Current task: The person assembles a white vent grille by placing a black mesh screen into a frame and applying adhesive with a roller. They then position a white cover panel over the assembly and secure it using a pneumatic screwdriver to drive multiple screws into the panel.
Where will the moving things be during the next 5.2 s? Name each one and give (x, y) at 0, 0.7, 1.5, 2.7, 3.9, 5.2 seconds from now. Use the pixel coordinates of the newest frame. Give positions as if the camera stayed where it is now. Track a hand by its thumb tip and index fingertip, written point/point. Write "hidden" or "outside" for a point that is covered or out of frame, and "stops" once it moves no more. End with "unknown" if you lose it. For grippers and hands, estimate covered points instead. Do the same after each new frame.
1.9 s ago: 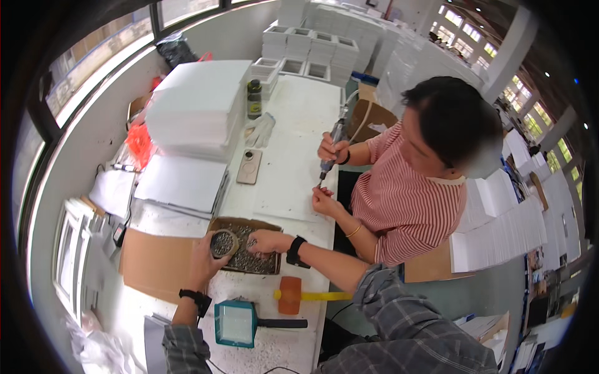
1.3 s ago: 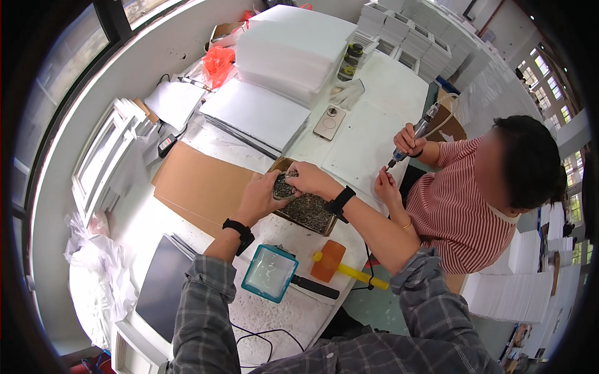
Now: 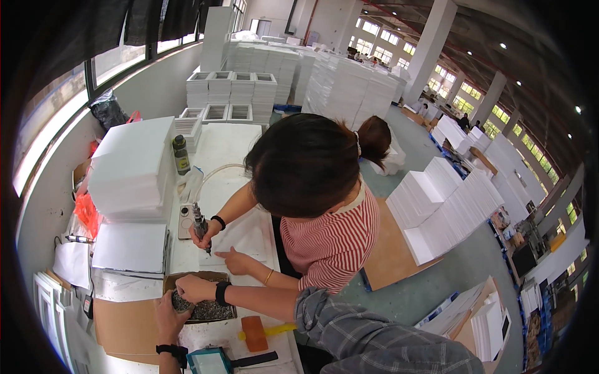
small round cup of screws: (182, 301) (175, 301) (174, 300) outside outside outside
left hand: (187, 313)/(170, 293) (186, 312)/(168, 294) (183, 311)/(165, 293) outside outside outside
right hand: (183, 297)/(183, 294) (181, 307)/(177, 301) (197, 296)/(194, 291) outside outside outside

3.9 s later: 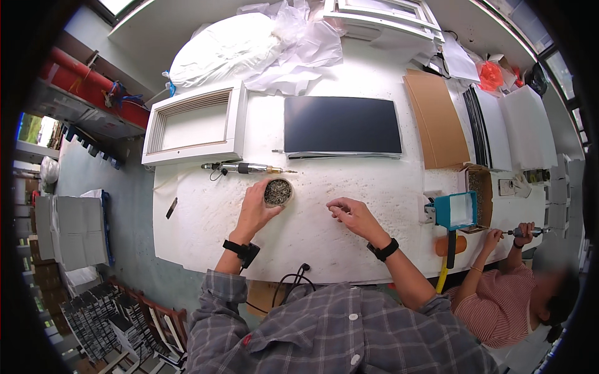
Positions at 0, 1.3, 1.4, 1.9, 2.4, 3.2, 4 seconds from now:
small round cup of screws: (278, 193) (278, 192) (278, 193) (263, 196) (263, 196) (266, 194) (273, 187)
left hand: (281, 208)/(271, 179) (285, 210)/(269, 177) (283, 209)/(269, 176) (272, 211)/(254, 182) (272, 211)/(255, 182) (275, 207)/(258, 179) (258, 246)/(241, 232)
right hand: (334, 209)/(330, 206) (301, 205)/(303, 201) (301, 204)/(303, 200) (296, 201)/(297, 198) (282, 193)/(283, 190) (309, 201)/(301, 191) (342, 209)/(349, 186)

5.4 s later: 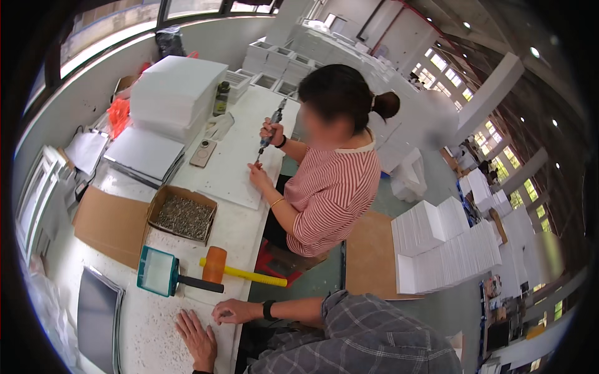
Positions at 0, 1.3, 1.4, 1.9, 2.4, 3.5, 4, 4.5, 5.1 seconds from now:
left hand: (208, 330)/(188, 314) outside outside outside unknown
right hand: (219, 321)/(220, 322) (211, 320)/(211, 321) (215, 316)/(214, 318) (207, 331)/(206, 332) (199, 367)/(198, 366) (181, 370)/(180, 369) (186, 368)/(185, 364) (174, 370)/(156, 354) outside

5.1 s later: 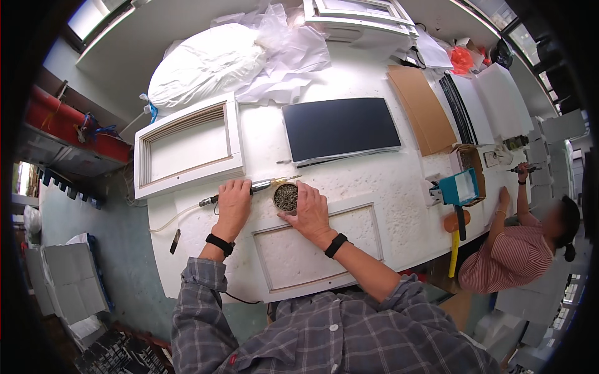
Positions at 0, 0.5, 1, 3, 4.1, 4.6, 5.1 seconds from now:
small round cup of screws: (286, 197) (304, 180) stops
pneumatic screwdriver: (245, 190) (220, 208) (215, 211) stops
black rectangular panel: (341, 129) (341, 129) (344, 127) (350, 133) (361, 118) (365, 112) (352, 176)
left hand: (247, 195)/(248, 184) (217, 217)/(215, 201) (301, 158)/(288, 143) (307, 173)/(300, 151) (317, 174)/(310, 150) (335, 150)/(342, 153) (324, 215)/(329, 223)
right hand: (281, 214)/(299, 182) (295, 195)/(314, 167) (387, 142)/(398, 132) (402, 150)/(399, 155) (418, 119)/(418, 130) (430, 120)/(428, 130) (437, 188)/(428, 184)

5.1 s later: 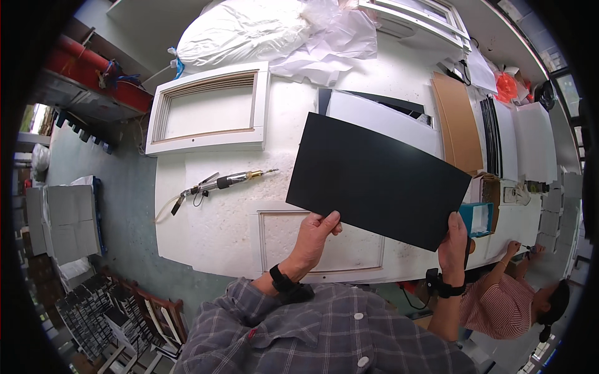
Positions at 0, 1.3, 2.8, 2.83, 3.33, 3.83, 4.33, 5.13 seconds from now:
black rectangular panel: (374, 180) (323, 243) (326, 232) stops
thin white paper sheet: (386, 122) (386, 122) (386, 122) (386, 122) (386, 122) (396, 197) (382, 209) (394, 90)
left hand: (336, 212)/(338, 221) (253, 252)/(250, 238) (347, 252)/(353, 214) (347, 252)/(353, 214) (346, 249)/(353, 212) (357, 239)/(353, 204) (359, 207)/(367, 202) (195, 240)/(193, 234)
right hand: (454, 213)/(446, 205) (385, 229)/(380, 228) (398, 226)/(400, 231) (398, 225)/(401, 229) (413, 190)/(423, 190) (403, 229)/(406, 235) (380, 236)/(382, 221) (425, 131)/(420, 127)

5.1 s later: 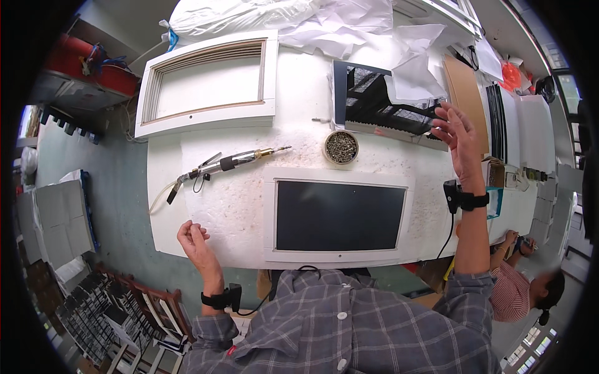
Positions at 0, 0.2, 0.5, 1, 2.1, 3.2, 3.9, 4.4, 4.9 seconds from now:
teal glue roller: (493, 202) (493, 202) (493, 202) (493, 202) (493, 202) (482, 183) (483, 182) (491, 187) (484, 199)
left hand: (194, 228)/(192, 222) (212, 272)/(214, 271) (250, 289)/(237, 287) (267, 265)/(265, 258) (277, 256)/(279, 250) (326, 267)/(321, 253) (442, 215)/(448, 178) (452, 196)/(454, 169) (368, 283)/(378, 266)
right hand: (451, 112)/(442, 107) (424, 214)/(413, 218) (385, 282)/(383, 288) (381, 283)/(378, 285) (384, 240)/(380, 235) (473, 216)/(473, 217) (472, 213)/(471, 215) (480, 216)/(480, 217) (469, 232)/(474, 223)

